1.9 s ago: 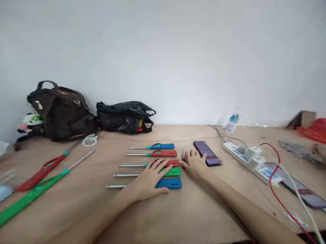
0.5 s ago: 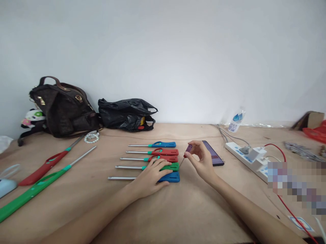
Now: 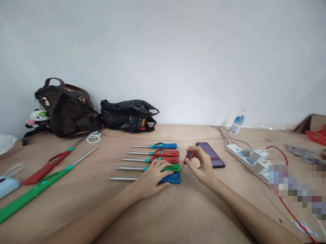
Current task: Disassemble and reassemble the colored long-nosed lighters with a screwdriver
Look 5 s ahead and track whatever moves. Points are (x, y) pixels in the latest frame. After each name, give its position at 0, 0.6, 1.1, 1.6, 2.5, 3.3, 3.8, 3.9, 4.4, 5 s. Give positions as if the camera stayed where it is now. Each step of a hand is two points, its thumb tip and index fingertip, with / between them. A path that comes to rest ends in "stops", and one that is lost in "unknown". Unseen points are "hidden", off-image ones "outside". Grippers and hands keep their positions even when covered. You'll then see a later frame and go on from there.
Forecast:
right hand: (186, 158)/(187, 153) (185, 160)/(187, 157) (188, 155)/(184, 154) (189, 152)/(188, 156) (190, 157)/(188, 159) (191, 153)/(186, 162) (191, 156)/(187, 159) (189, 158)/(187, 161) (190, 153)/(187, 164) (190, 156)/(188, 159)

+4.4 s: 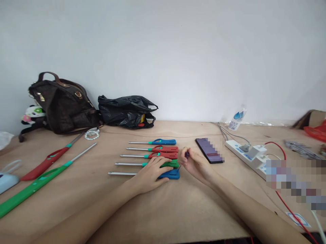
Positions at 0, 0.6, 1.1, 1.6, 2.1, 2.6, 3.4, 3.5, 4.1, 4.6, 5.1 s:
small screwdriver with purple-red handle: (185, 158) (185, 158) (186, 158) (185, 158) (186, 158) (186, 158) (186, 157) (186, 157) (186, 156) (189, 159) (192, 161)
right hand: (189, 149)/(186, 160) (188, 151)/(186, 155) (190, 147)/(185, 158) (189, 151)/(185, 153) (189, 148)/(187, 160) (190, 150)/(186, 153) (190, 148)/(186, 159) (192, 146)/(186, 156) (189, 150)/(186, 152) (173, 167)/(180, 169) (172, 170)/(174, 171)

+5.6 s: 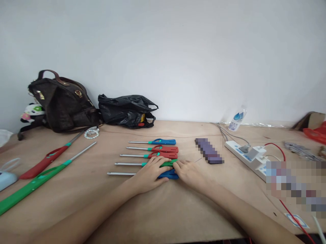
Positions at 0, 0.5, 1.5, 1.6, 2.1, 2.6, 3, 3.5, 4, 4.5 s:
small screwdriver with purple-red handle: (194, 163) (192, 159) (189, 150) (188, 150) (185, 153) (179, 147) (171, 149) (180, 147) stops
right hand: (175, 168)/(174, 171) (174, 171)/(176, 169) (186, 149)/(187, 154) (185, 147)/(184, 151) (186, 147)/(185, 152) (175, 146)/(181, 144) (171, 145)/(171, 151) (179, 139)/(177, 143) (180, 141)/(176, 141) (181, 141)/(177, 146)

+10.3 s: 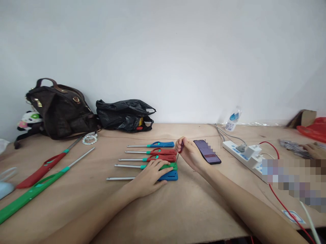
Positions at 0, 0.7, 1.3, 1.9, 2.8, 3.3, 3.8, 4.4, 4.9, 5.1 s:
small screwdriver with purple-red handle: (180, 148) (180, 148) (183, 145) (193, 158) stops
right hand: (184, 138)/(181, 145) (179, 144)/(181, 143) (176, 144)/(177, 149) (174, 163)/(175, 163) stops

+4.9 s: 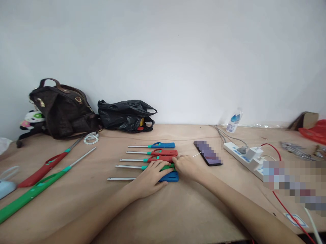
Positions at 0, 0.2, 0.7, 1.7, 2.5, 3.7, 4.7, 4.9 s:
small screwdriver with purple-red handle: (194, 157) (194, 157) (194, 157) (193, 155) (193, 155) (183, 146) (180, 146) (180, 145)
left hand: (168, 182)/(177, 171) (168, 182)/(177, 171) (167, 183)/(176, 171) (167, 183)/(177, 171) (168, 182)/(177, 171) (176, 167)/(176, 162) stops
right hand: (176, 164)/(175, 163) (176, 164)/(175, 162) (177, 164)/(176, 162) (176, 164)/(175, 163) (178, 161)/(176, 161) (181, 142)/(179, 146) (176, 145)/(182, 144) (177, 143)/(183, 144)

